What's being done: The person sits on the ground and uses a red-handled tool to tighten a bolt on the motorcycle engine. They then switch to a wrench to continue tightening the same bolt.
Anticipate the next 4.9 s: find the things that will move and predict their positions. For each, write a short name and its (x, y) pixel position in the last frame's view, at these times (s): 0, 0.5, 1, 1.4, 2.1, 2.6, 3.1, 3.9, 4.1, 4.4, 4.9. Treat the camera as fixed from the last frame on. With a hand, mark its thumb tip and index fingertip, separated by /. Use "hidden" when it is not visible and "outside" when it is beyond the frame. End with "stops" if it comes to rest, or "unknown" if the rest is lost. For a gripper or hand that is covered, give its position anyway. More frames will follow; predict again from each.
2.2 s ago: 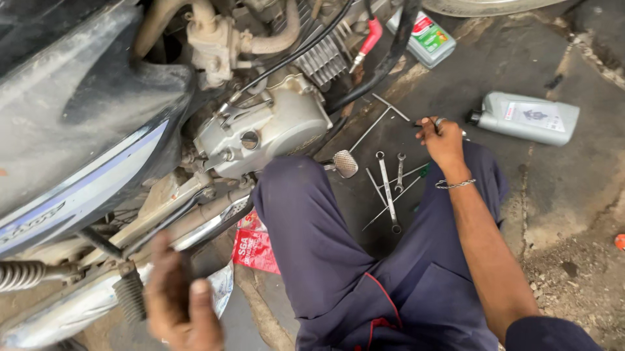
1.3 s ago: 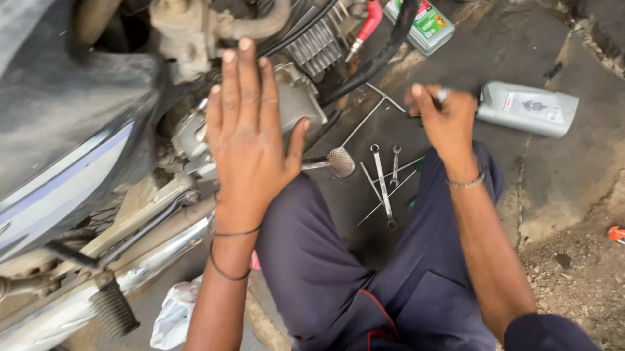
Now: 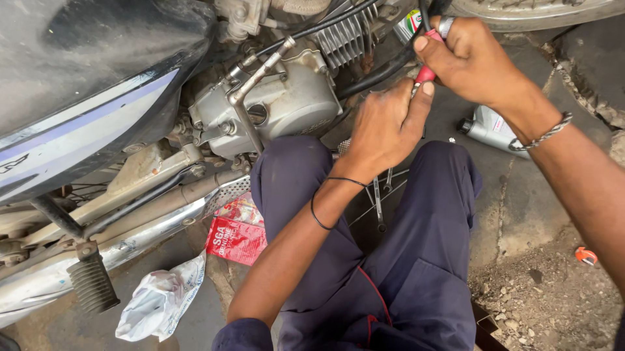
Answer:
spark plug: (415, 89) (399, 149) (416, 83) (443, 112) (398, 67) (387, 25) (383, 24) (377, 23) stops
red spark plug cap: (429, 60) (451, 19) (390, 25) (394, 31) (321, 25) (376, 35) (379, 33) (333, 31) (334, 34) stops
left hand: (423, 91)/(412, 105) (397, 156)/(395, 147) (405, 85)/(398, 63) (394, 54)/(383, 15) (353, 64)/(341, 45) (372, 65)/(353, 56) (357, 54)/(362, 49) (330, 40)/(334, 36) (329, 46)/(331, 42) (331, 47)/(336, 40) (329, 47)/(337, 36)
right hand: (428, 46)/(444, 67) (441, 18)/(461, 26) (426, 89)/(426, 72) (453, 113)/(454, 104) (413, 72)/(417, 66) (389, 25)/(388, 15) (390, 19)/(389, 20) (392, 16)/(390, 22) (389, 23)/(390, 19) (389, 25)/(388, 27) (391, 25)/(386, 28)

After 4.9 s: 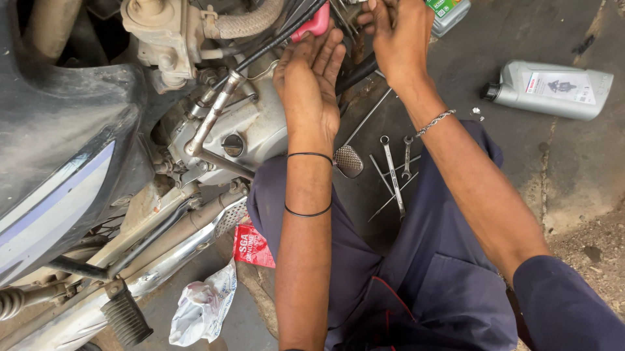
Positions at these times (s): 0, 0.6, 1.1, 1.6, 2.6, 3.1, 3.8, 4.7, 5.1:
red spark plug cap: (315, 22) (318, 21) (320, 20) (333, 21) (335, 20) (332, 19) (328, 22) (322, 24) (322, 25)
left hand: (305, 40)/(313, 25) (308, 37)/(315, 24) (310, 39)/(316, 25) (321, 35)/(334, 23) (324, 32)/(335, 21) (319, 37)/(332, 25) (315, 38)/(327, 26) (310, 40)/(323, 28) (311, 39)/(320, 29)
right hand: outside/(369, 1) outside/(371, 9) outside/(376, 2) outside/(380, 3) outside/(386, 9) outside/(371, 5) outside outside outside

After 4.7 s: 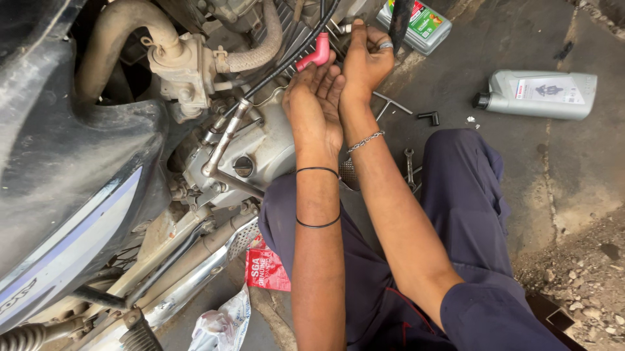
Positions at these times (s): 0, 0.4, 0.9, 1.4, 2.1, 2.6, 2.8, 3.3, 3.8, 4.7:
left hand: (308, 68)/(319, 58) (308, 68)/(316, 59) (309, 69)/(319, 57) (309, 70)/(318, 60) (308, 69)/(317, 58) (309, 70)/(317, 59) (309, 69)/(317, 58) (309, 68)/(316, 58) (308, 64)/(314, 55) (319, 58)/(322, 52)
right hand: outside/(363, 18) (363, 8)/(367, 0) (363, 9)/(365, 3) (362, 4)/(361, 9) (364, 4)/(359, 10) (362, 5)/outside (361, 4)/(360, 5) (363, 12)/(365, 2) (356, 7)/(363, 20) (364, 18)/(374, 34)

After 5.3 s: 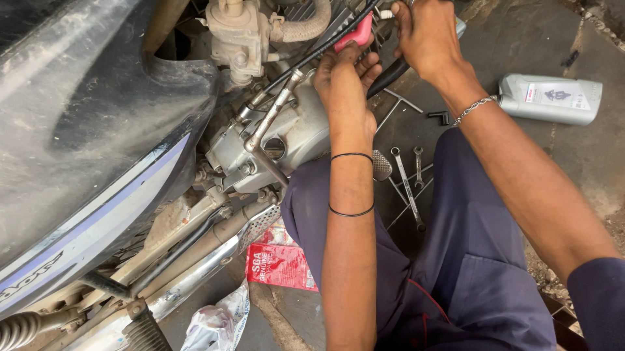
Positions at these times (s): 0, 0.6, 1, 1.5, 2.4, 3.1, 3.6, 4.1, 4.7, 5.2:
spark plug: (386, 14) (387, 14) (388, 12) (382, 13) (374, 14) stops
red spark plug cap: (358, 34) (358, 35) (404, 33) (472, 2) (463, 9) (459, 12) (458, 13) (456, 14) (454, 14) (434, 24)
left hand: (352, 45)/(355, 38) (353, 47)/(355, 39) (400, 50)/(398, 39) (382, 12)/(386, 10) (381, 10)/(385, 15) (379, 10)/(387, 23) (377, 12)/(385, 23) (379, 12)/(387, 24) (380, 15)/(385, 17) (380, 26)/(397, 23)
right hand: (392, 7)/(399, 21) (391, 16)/(396, 23) outside/(415, 9) outside outside outside outside outside/(451, 2) outside/(448, 3) (442, 18)/(446, 19)

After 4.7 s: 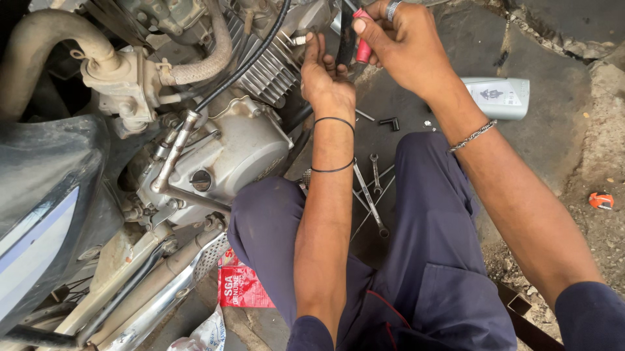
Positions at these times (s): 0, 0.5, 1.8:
red spark plug cap: (363, 37) (349, 46) (270, 73)
long silver ring wrench: (368, 198) (368, 198) (378, 124)
left hand: (309, 38)/(315, 38) (309, 48)/(326, 44) (271, 88)/(240, 80)
right hand: (356, 22)/(357, 27) (355, 41)/(360, 41) (380, 146)/(381, 132)

